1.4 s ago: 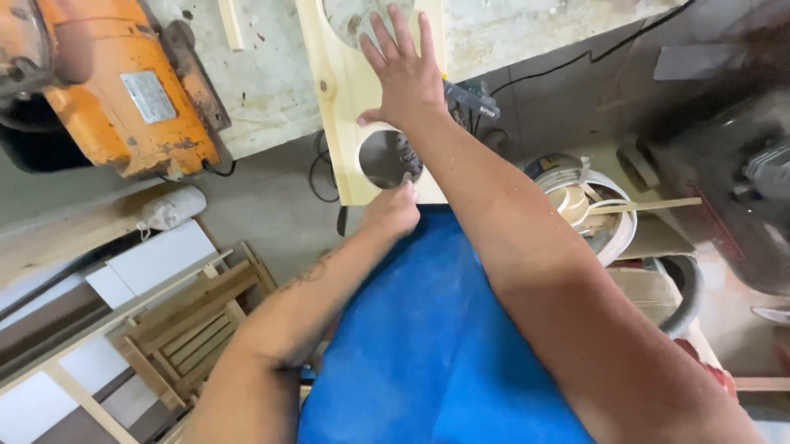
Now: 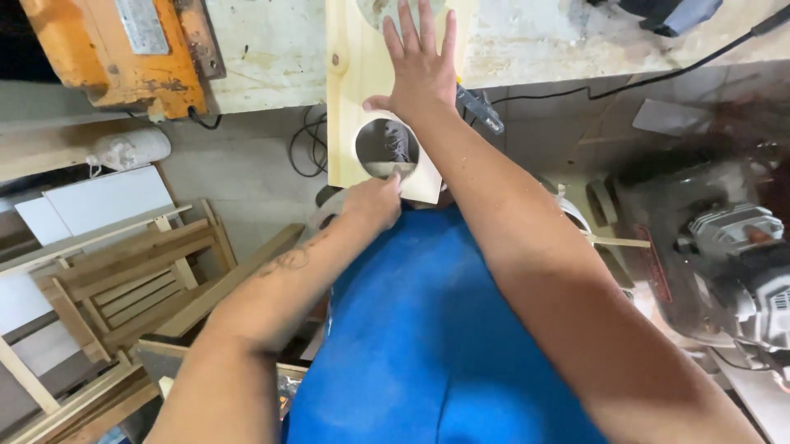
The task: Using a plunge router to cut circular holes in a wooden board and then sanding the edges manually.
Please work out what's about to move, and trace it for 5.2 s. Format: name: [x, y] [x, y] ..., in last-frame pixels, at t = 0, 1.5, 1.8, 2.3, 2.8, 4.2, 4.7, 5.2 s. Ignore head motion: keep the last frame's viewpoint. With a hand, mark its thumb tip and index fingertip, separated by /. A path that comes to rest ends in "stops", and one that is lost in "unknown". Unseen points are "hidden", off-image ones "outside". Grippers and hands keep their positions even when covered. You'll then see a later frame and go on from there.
long sandpaper strip: [328, 200] [296, 206] [286, 195] [279, 192] [256, 157] [311, 248] [348, 198] [336, 191]
left hand: [389, 201]/[399, 165] [355, 193]/[382, 161] [347, 187]/[381, 163] [338, 170]/[338, 139] [322, 172]/[336, 155] [356, 220]/[366, 205] [342, 213]/[347, 199] [351, 200]/[324, 185]
right hand: [362, 104]/[385, 15] [367, 105]/[388, 17] [367, 106]/[389, 17] [373, 107]/[384, 33] [396, 210]/[397, 176] [270, 235]/[208, 218] unknown

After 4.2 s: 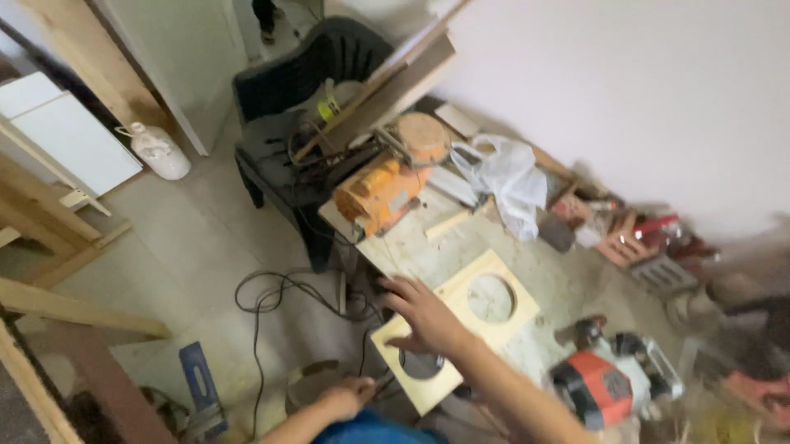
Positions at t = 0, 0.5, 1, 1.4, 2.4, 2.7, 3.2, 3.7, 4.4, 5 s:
long sandpaper strip: [309, 374] [374, 367] [399, 357] [373, 371] [430, 361] [430, 360] [391, 387] [438, 368] [414, 360] [414, 352]
left hand: [374, 386]/[378, 383] [371, 373]/[363, 367] [406, 372]/[392, 347] [379, 376]/[377, 352] [441, 376]/[429, 357] [442, 375]/[429, 355] [451, 372]/[431, 351] [441, 385]/[431, 359] [449, 362]/[432, 348] [448, 352]/[430, 346]
right hand: [390, 345]/[385, 305] [724, 340]/[750, 375] [533, 357]/[562, 372] [463, 335]/[470, 334] [435, 300]/[438, 274] [435, 299]/[437, 274] [437, 301]/[435, 277] stops

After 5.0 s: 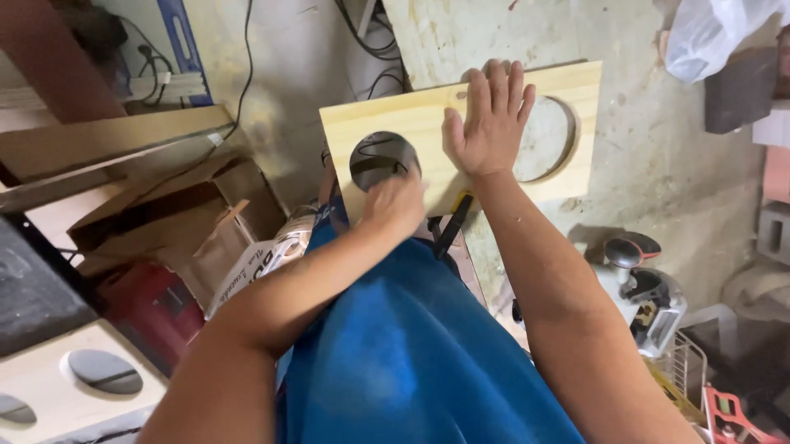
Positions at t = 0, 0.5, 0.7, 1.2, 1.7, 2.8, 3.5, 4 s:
long sandpaper strip: [380, 166] [396, 183] [402, 168] [397, 174] hidden [406, 189] [414, 239] [413, 229]
left hand: [423, 192]/[408, 166] [405, 211]/[401, 177] [411, 201]/[410, 188] [405, 202]/[402, 178] [406, 205]/[404, 196] [405, 204]/[404, 179] [421, 169]/[417, 179] [418, 150]/[424, 166]

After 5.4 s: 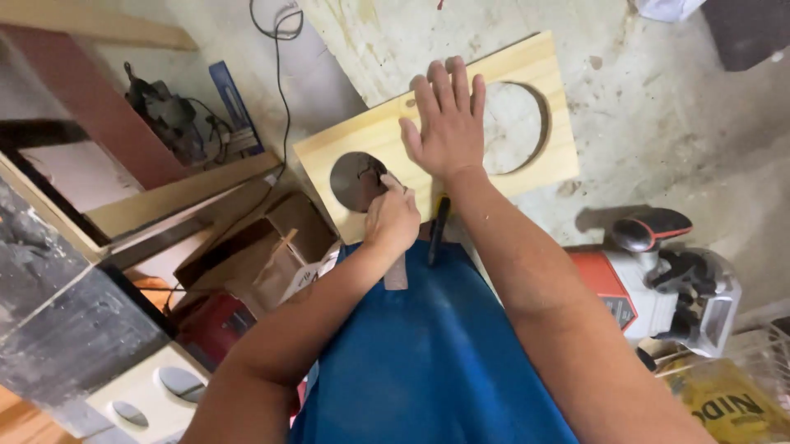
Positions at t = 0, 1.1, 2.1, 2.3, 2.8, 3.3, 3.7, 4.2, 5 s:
long sandpaper strip: [395, 269] [262, 185] [336, 90] [340, 89] [346, 80] [315, 97] [327, 92] [318, 96] [300, 103]
left hand: [406, 193]/[384, 175] [320, 213]/[342, 185] [363, 159]/[376, 159] [357, 159]/[356, 160] [363, 158]/[366, 159] [350, 140]/[337, 159] [372, 152]/[360, 161] [375, 150]/[347, 154] [351, 153]/[330, 164]

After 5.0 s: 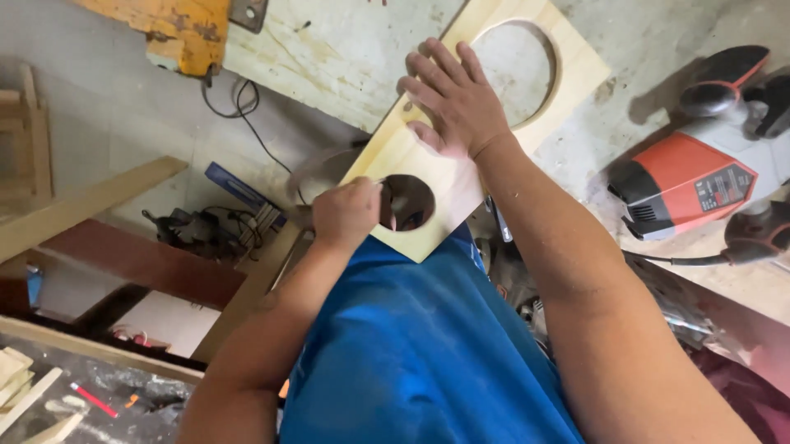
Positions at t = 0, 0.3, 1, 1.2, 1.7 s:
long sandpaper strip: [309, 170] [277, 160] [289, 207] [289, 185] [362, 215]
left hand: [376, 185]/[364, 206] [375, 192]/[356, 212] [362, 218]/[353, 187] [374, 234]/[374, 209] [379, 237]/[392, 187]
right hand: [408, 127]/[400, 85] [409, 128]/[399, 84] [392, 260]/[383, 221] [426, 263]/[422, 242] [490, 241]/[487, 237]

